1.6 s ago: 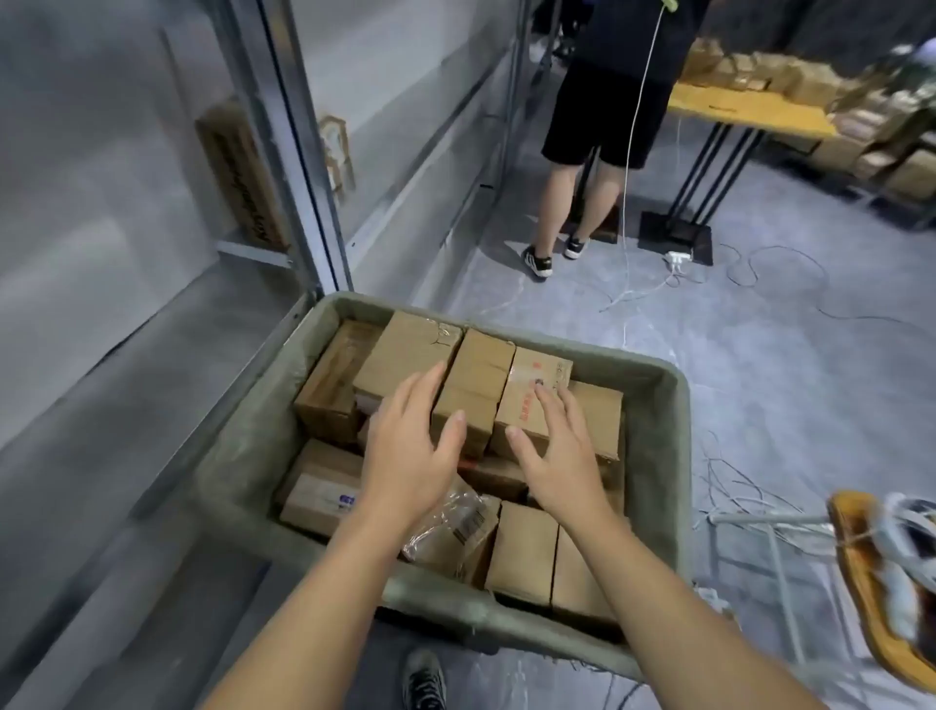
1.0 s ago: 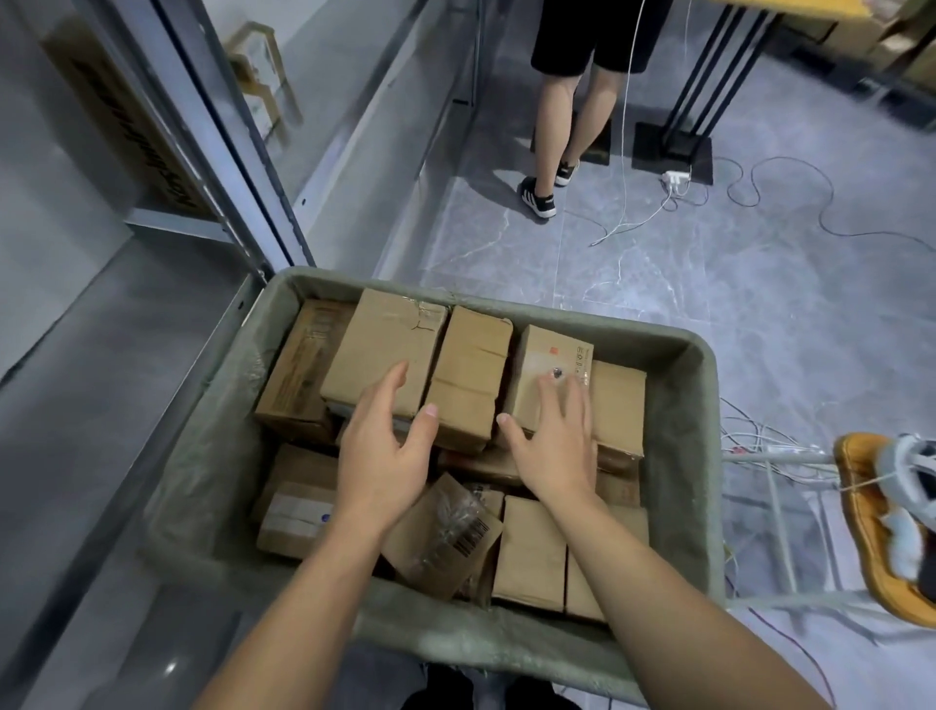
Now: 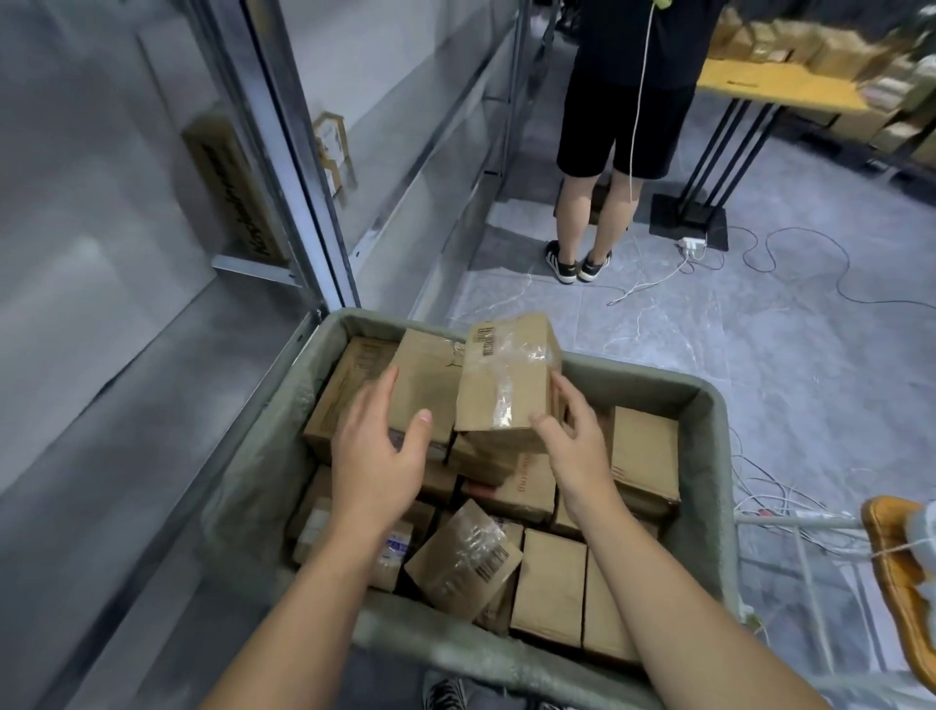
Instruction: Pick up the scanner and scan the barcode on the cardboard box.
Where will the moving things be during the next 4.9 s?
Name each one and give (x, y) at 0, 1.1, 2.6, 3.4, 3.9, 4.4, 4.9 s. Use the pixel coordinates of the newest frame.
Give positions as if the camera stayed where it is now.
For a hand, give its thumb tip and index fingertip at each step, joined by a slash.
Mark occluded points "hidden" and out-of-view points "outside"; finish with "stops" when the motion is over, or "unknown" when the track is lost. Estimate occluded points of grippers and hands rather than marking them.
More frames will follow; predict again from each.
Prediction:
cardboard box with torn white label: (507, 381) (489, 379) outside hidden outside outside outside
left hand: (422, 409)/(391, 359) (375, 417)/(344, 370) unknown
right hand: (528, 410)/(548, 365) (479, 410)/(512, 341) outside unknown

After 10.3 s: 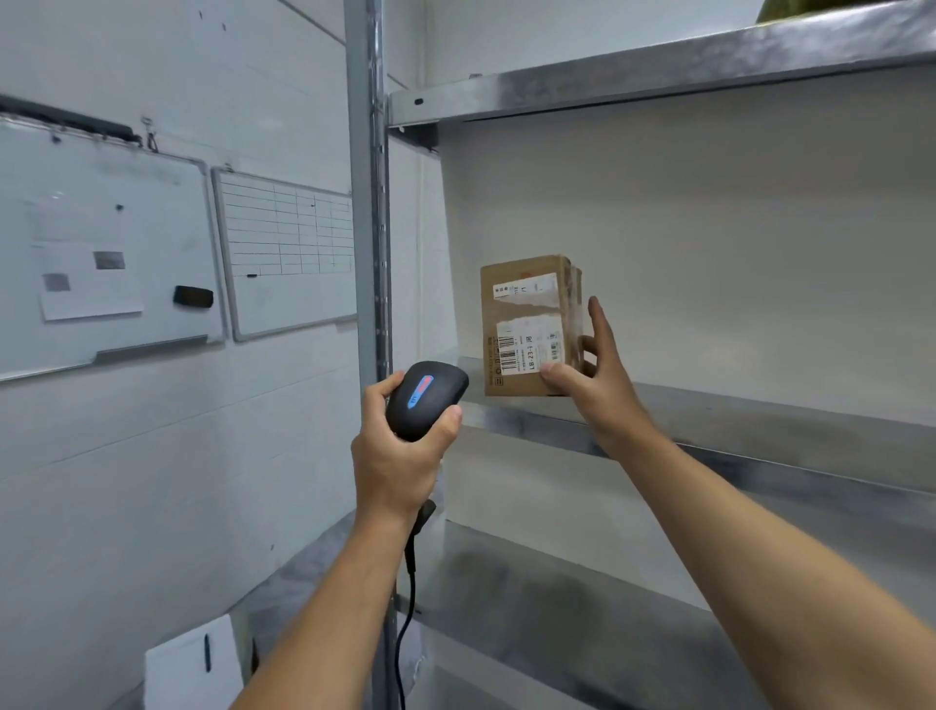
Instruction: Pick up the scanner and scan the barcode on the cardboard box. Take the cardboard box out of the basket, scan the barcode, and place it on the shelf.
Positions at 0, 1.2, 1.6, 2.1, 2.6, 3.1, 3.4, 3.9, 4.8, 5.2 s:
cardboard box with torn white label: (531, 326) (444, 328) (439, 324) (446, 323) (455, 323) hidden hidden hidden hidden hidden
black corded barcode scanner: (424, 400) (385, 359) (369, 350) (384, 350) (515, 382) outside outside hidden hidden hidden
left hand: (458, 410)/(414, 380) (404, 369)/(376, 336) (384, 363)/(364, 329) (398, 364)/(379, 328) (537, 403)/(513, 356) outside outside unknown
right hand: (540, 366)/(587, 297) (472, 359)/(518, 303) (464, 356)/(509, 303) (469, 351)/(520, 308) (614, 375)/(640, 340) outside unknown

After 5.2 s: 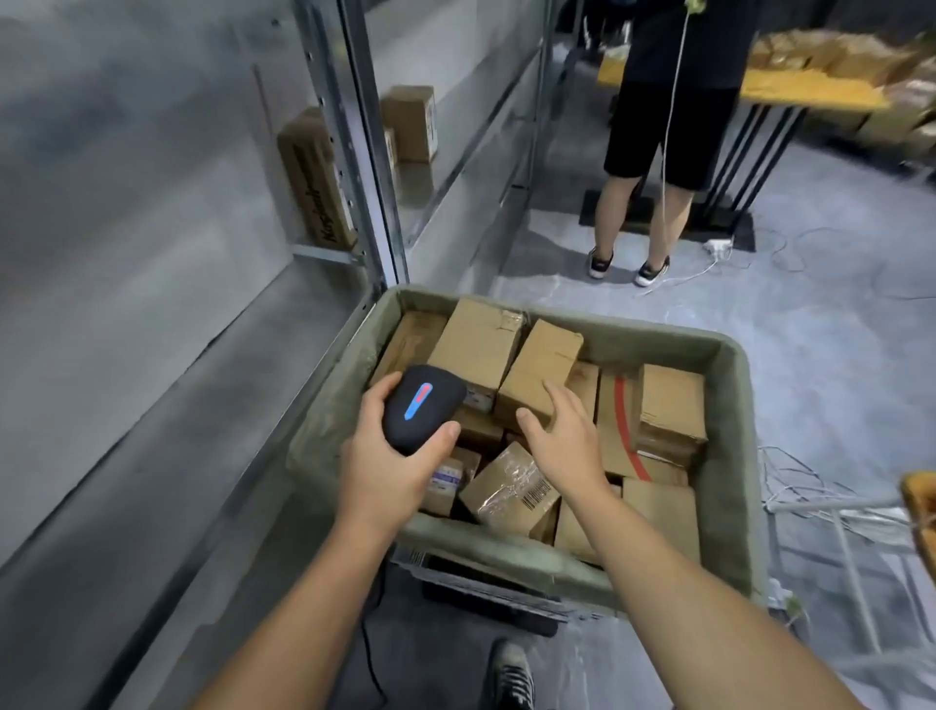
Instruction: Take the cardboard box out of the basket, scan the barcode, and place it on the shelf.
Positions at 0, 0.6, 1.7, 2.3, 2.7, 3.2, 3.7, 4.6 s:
black corded barcode scanner: (421, 407) (454, 351) (466, 346) (475, 361) (476, 364) (452, 378) (409, 547) outside
tall cardboard box with marker-written label: (538, 370) (559, 371) (572, 382) (567, 397) (549, 395) (543, 363) (542, 384) (532, 443)
left hand: (459, 430)/(410, 377) (478, 368)/(448, 332) (488, 363)/(459, 327) (496, 383)/(469, 338) (496, 390)/(470, 344) (489, 397)/(443, 347) (469, 592)/(398, 486) outside
right hand: (522, 405)/(546, 377) (527, 381)/(568, 364) (554, 391)/(596, 363) (562, 406)/(588, 386) (557, 412)/(577, 371) (558, 392)/(583, 339) (550, 452)/(596, 377) (571, 559)/(625, 452)

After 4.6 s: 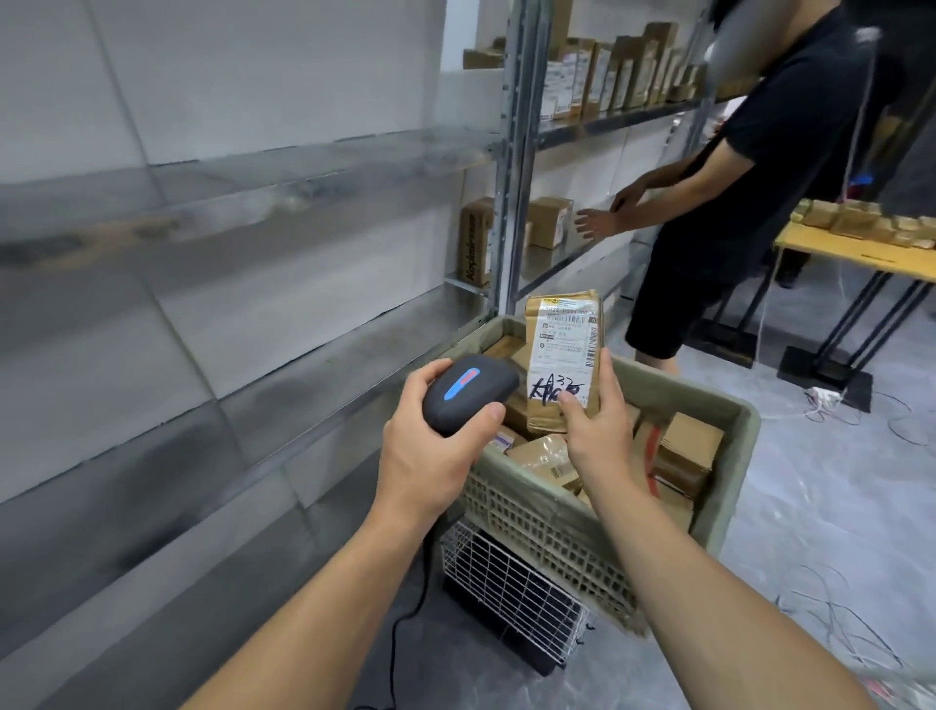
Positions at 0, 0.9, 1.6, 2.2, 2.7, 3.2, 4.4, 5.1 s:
black corded barcode scanner: (468, 392) outside hidden hidden hidden hidden hidden hidden
tall cardboard box with marker-written label: (563, 362) outside hidden hidden hidden hidden hidden hidden
left hand: (501, 409)/(461, 364) outside unknown
right hand: (564, 392)/(604, 347) (114, 394)/(157, 297) unknown

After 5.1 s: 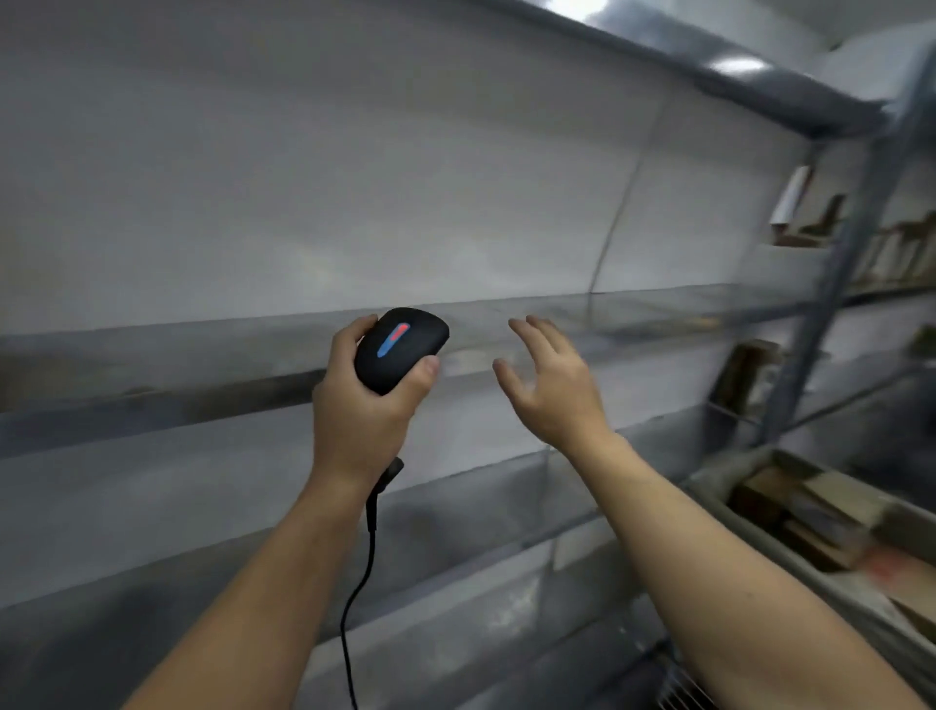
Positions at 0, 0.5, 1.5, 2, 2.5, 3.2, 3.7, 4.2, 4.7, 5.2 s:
black corded barcode scanner: (398, 348) (701, 434) (892, 466) outside outside (914, 484) (872, 483) (862, 480) (879, 485) (889, 482)
small taped cardboard box with white label: hidden outside outside outside outside outside (929, 581) (933, 581) (919, 593) (908, 588)
left hand: (433, 360)/(386, 319) (741, 457)/(692, 408) (922, 481)/(890, 453) outside outside outside/(908, 475) (897, 493)/(862, 474) (887, 488)/(851, 472) (903, 495)/(868, 476) (916, 492)/(877, 472)
right hand: (497, 360)/(512, 324) (787, 488)/(803, 455) outside outside outside outside outside (906, 555)/outside (935, 560)/outside (931, 572)/outside

